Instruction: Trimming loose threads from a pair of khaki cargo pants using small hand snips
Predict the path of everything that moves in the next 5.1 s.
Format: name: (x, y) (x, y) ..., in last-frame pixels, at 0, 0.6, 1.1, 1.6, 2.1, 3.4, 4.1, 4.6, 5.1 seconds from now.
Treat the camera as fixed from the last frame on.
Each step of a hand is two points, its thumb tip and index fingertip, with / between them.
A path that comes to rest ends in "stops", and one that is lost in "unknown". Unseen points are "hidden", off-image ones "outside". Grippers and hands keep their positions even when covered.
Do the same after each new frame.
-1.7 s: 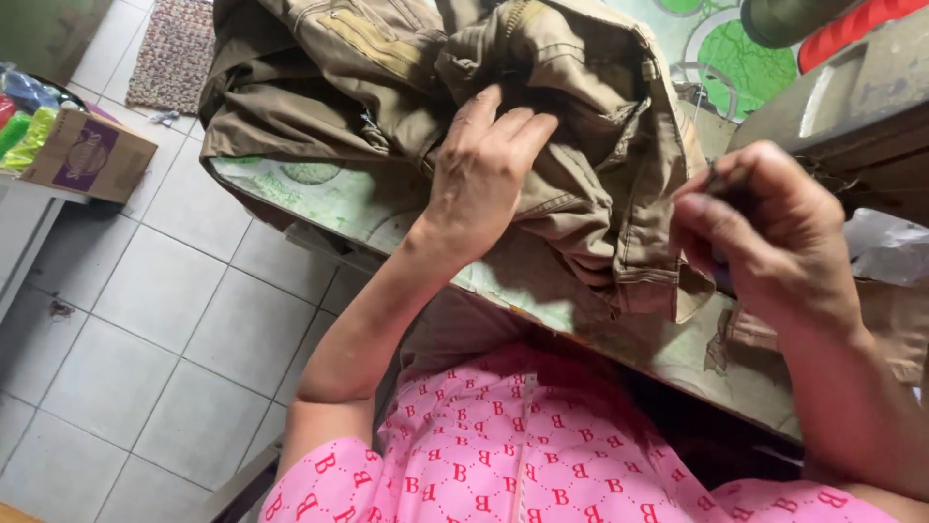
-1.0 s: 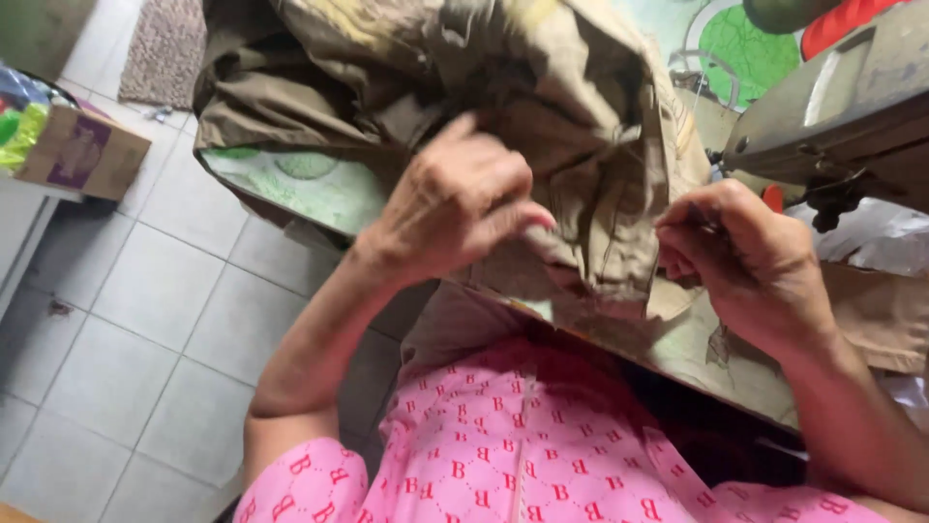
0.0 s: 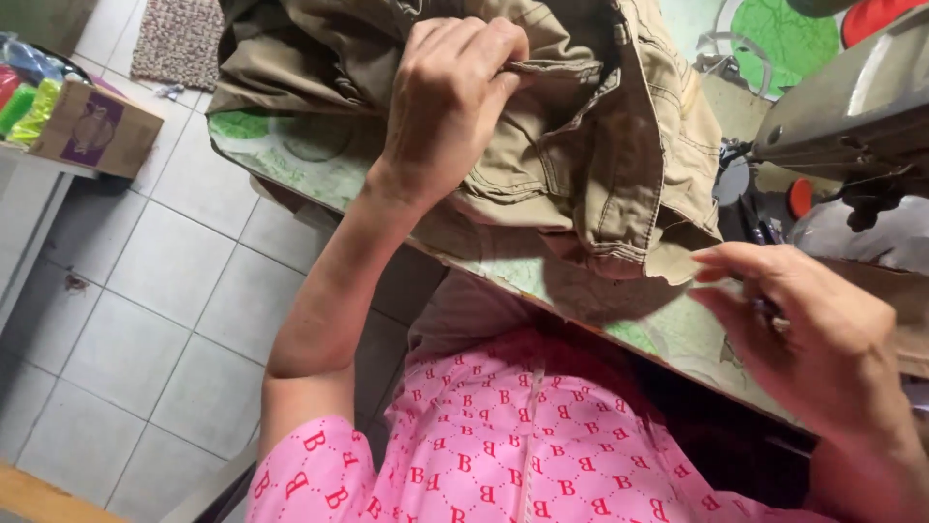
khaki cargo pants: (523, 102) (492, 92) (491, 92) (496, 98) (489, 73) (500, 89) (499, 73) (514, 74) (521, 87)
blue thread snips: (762, 305) (510, 169) (616, 121) (751, 61) hidden (635, 138) (676, 175) (704, 199) (681, 206)
left hand: (514, 74)/(513, 58) (472, 162)/(457, 146) (474, 142)/(473, 140) (408, 155)/(402, 137) (541, 123)/(537, 117) (566, 170)/(555, 187) (568, 174)/(593, 161) (594, 165)/(602, 154) (587, 182)/(602, 163)
right hand: (698, 293)/(704, 262) (490, 187)/(494, 147) (572, 131)/(578, 133) (693, 44)/(718, 48) (598, 183)/(608, 152) (590, 122)/(638, 142) (661, 114)/(662, 120) (692, 215)/(704, 189) (669, 218)/(681, 192)

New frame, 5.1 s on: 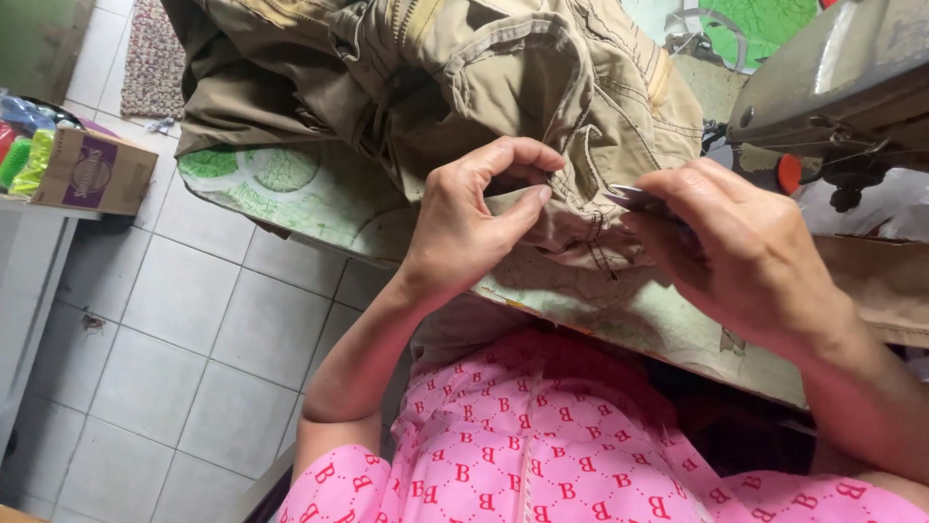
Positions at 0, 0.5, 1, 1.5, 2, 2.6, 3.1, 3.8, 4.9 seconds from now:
khaki cargo pants: (464, 102) (456, 108) (450, 112) (456, 107) (463, 107) (457, 109) (464, 101) (463, 96) (478, 131)
blue thread snips: (646, 205) (578, 201) (561, 201) (616, 185) (590, 171) (626, 141) (634, 124) (625, 164) (601, 171)
left hand: (546, 190)/(558, 171) (549, 195)/(563, 171) (542, 197)/(564, 166) (547, 209)/(557, 163) (544, 208)/(542, 187) (563, 201)/(569, 182) (577, 185)/(562, 165) (560, 205)/(538, 153) (476, 231)/(475, 214)
right hand: (636, 219)/(644, 192) (590, 192)/(597, 194) (587, 202)/(584, 190) (574, 207)/(602, 175) (581, 177)/(592, 157) (585, 164)/(618, 143) (594, 152)/(625, 135) (583, 188)/(585, 152) (554, 182)/(571, 190)

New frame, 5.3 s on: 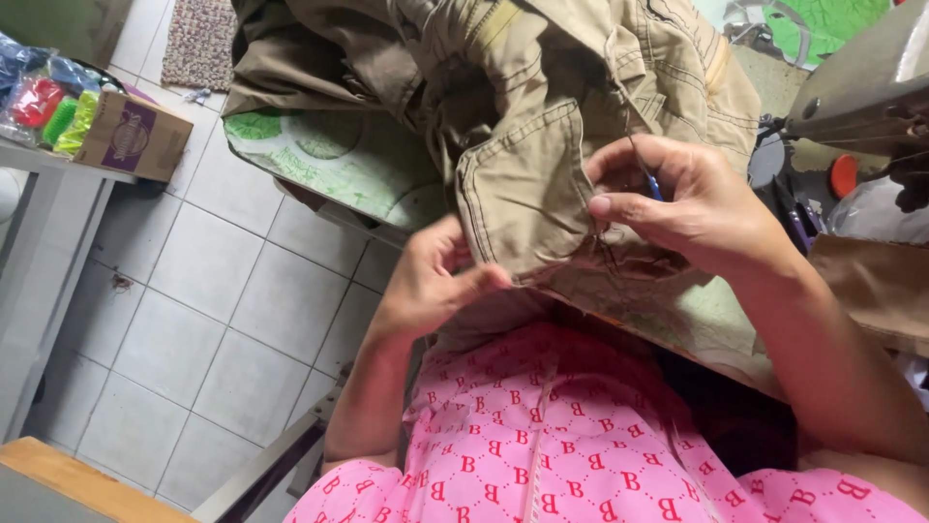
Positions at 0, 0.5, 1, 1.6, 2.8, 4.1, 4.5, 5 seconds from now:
blue thread snips: (649, 177) (644, 174) (640, 165) (624, 181) (622, 175) (624, 170) stops
left hand: (508, 275)/(511, 241) (525, 230)/(522, 189) (530, 218)/(520, 200) (542, 187)/(542, 178) (551, 181)/(549, 173) (562, 414)/(605, 395) (550, 392)/(601, 371) (470, 304)/(501, 300)
right hand: (592, 209)/(585, 182) (588, 194)/(582, 183) (595, 194)/(596, 184) (578, 215)/(573, 197) (565, 209)/(575, 195) (578, 209)/(574, 194) stops

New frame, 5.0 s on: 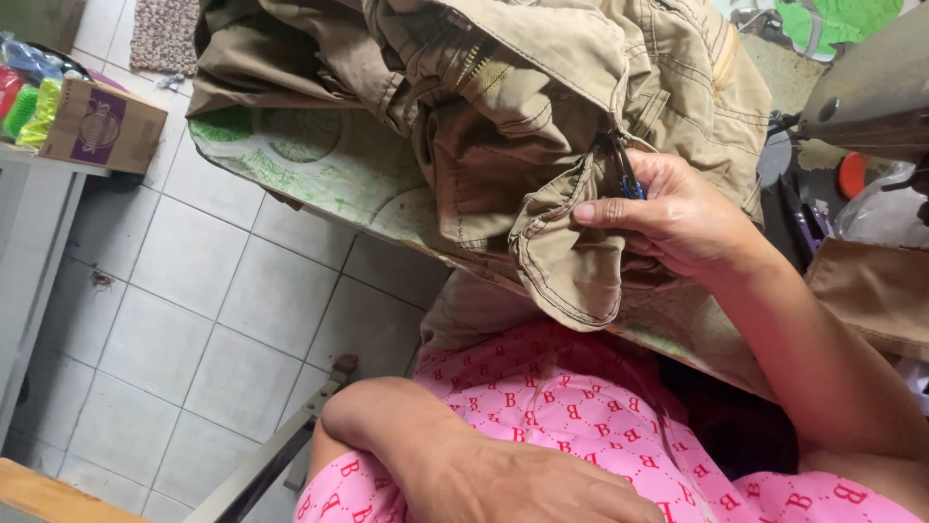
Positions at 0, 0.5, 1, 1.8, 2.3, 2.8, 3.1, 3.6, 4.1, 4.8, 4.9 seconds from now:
khaki cargo pants: (508, 116) (503, 118) (509, 118) (511, 92) (512, 74) (515, 95) (515, 90) (525, 104) (531, 85) (564, 106) (573, 107)
blue thread snips: (627, 177) (629, 175) (635, 177) (574, 263) (792, 137) (727, 75) (679, 28) (704, 94) (693, 195) (682, 297) (711, 293)
left hand: (461, 314)/(493, 308) (575, 501)/(657, 469) (573, 328)/(593, 292) (595, 180)/(588, 170) (582, 73)/(605, 78) (519, 107)/(523, 66) (519, 123)/(519, 88) (444, 22)/(467, 17) (476, 151)/(553, 80) (502, 177)/(550, 163) (495, 168)/(542, 154)
right hand: (578, 217)/(571, 199) (576, 217)/(569, 200) (585, 200)/(589, 184) (561, 268)/(607, 198) (717, 133)/(740, 120) (701, 50)/(714, 58) (662, 21)/(672, 34) (640, 119)/(653, 87) outside/(660, 1) (696, 321)/(679, 281) (708, 311)/(701, 274)

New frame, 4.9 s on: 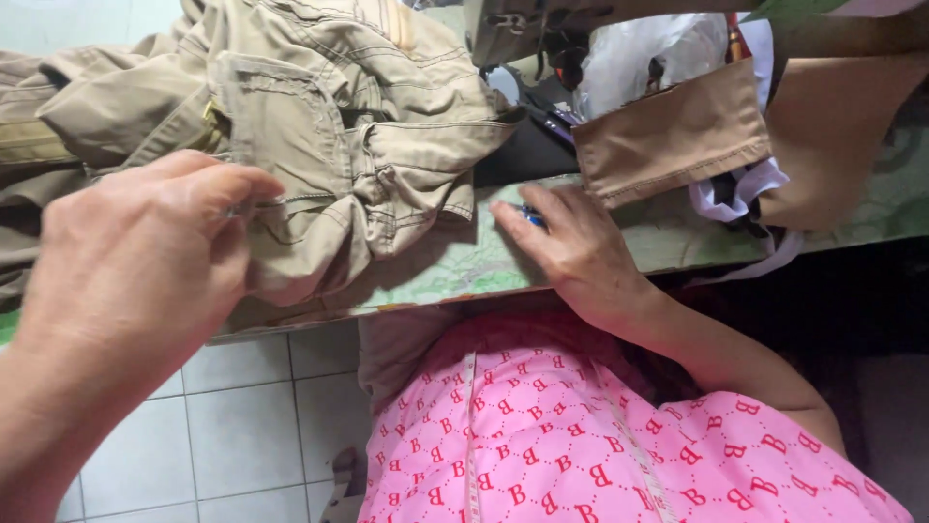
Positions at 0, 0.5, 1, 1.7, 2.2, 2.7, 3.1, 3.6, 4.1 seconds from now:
khaki cargo pants: (269, 138) (296, 131) (266, 130) (231, 140) (232, 144) (229, 150) (231, 150) (230, 147) (214, 154)
left hand: (230, 222)/(276, 188) (234, 227)/(231, 173) (256, 201)/(235, 141) (230, 221)/(219, 182) (229, 222)/(221, 184) (227, 225)/(219, 186) (230, 226)/(222, 188) (225, 226)/(220, 189) (230, 225)/(214, 178)
right hand: (522, 234)/(498, 208) (584, 148)/(579, 122) (563, 93)/(569, 96) (565, 111)/(594, 95) (565, 112)/(573, 98) (568, 107)/(571, 92) (572, 91)/(562, 102) (572, 104)/(576, 87) (584, 97)/(571, 82)

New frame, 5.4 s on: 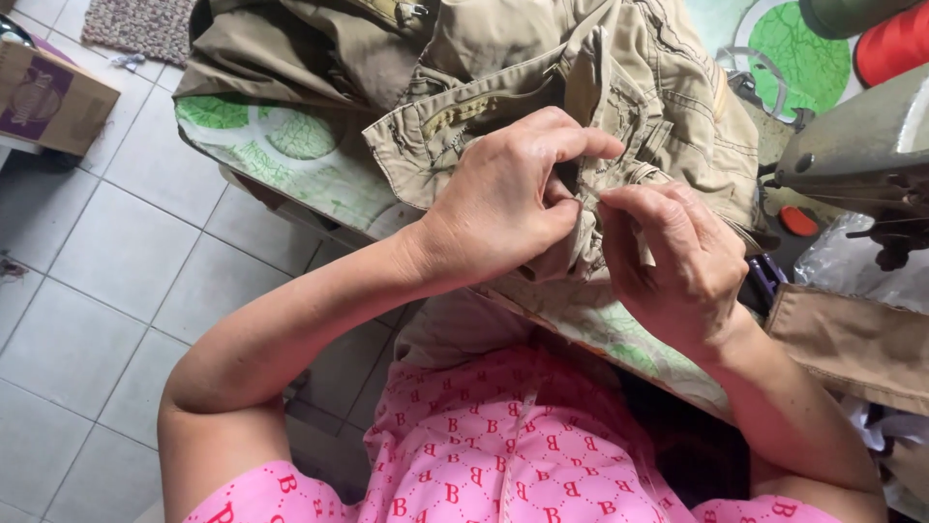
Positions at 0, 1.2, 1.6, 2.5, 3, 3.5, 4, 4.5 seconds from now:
khaki cargo pants: (501, 87) (492, 98) (497, 93) (490, 97) (493, 99) (482, 111) (499, 96) (513, 110)
small metal blade: hidden hidden hidden hidden hidden (706, 111) (677, 203) (675, 187)
left hand: (558, 197)/(619, 156) (554, 202)/(622, 160) (555, 197)/(622, 155) (560, 199)/(627, 137) (558, 198)/(627, 135) (552, 197)/(611, 107) (554, 193)/(618, 113) (574, 205)/(599, 158)
right hand: (610, 198)/(609, 195) (599, 208)/(594, 206) (626, 201)/(616, 205) (608, 203)/(599, 207) (601, 207)/(596, 204) (664, 163)/(651, 129) (630, 176)/(651, 181) (629, 171)/(642, 171)

